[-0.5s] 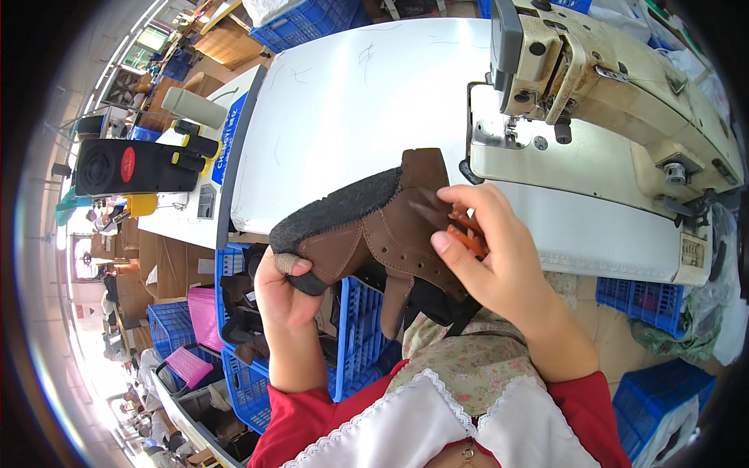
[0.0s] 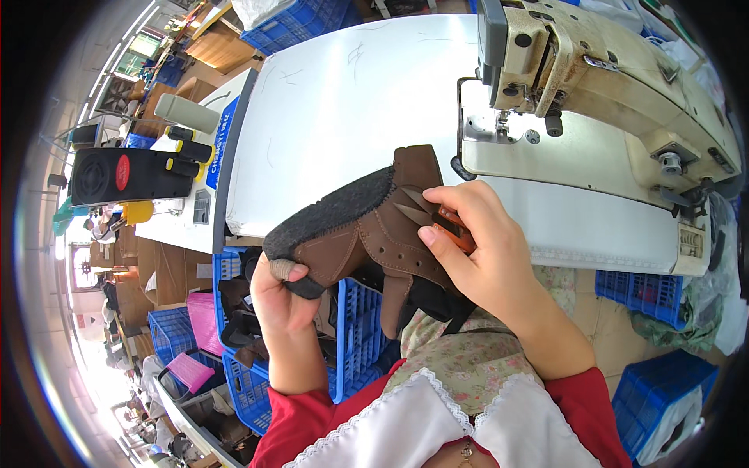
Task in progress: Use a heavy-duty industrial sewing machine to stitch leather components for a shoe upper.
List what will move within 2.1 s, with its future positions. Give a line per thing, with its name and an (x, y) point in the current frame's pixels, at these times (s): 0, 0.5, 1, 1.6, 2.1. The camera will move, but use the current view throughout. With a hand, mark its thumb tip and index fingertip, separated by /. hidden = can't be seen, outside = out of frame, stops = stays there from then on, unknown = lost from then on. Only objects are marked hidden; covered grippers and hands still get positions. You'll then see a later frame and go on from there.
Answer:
brown leather shoe upper: (367, 230) (372, 234) (376, 234) (381, 230) (382, 234)
orange thread snips: (442, 222) (444, 220) (450, 214) (463, 217) (441, 221)
left hand: (292, 276)/(302, 218) (295, 286)/(304, 228) (298, 283)/(305, 226) (305, 266)/(320, 210) (309, 271)/(327, 215)

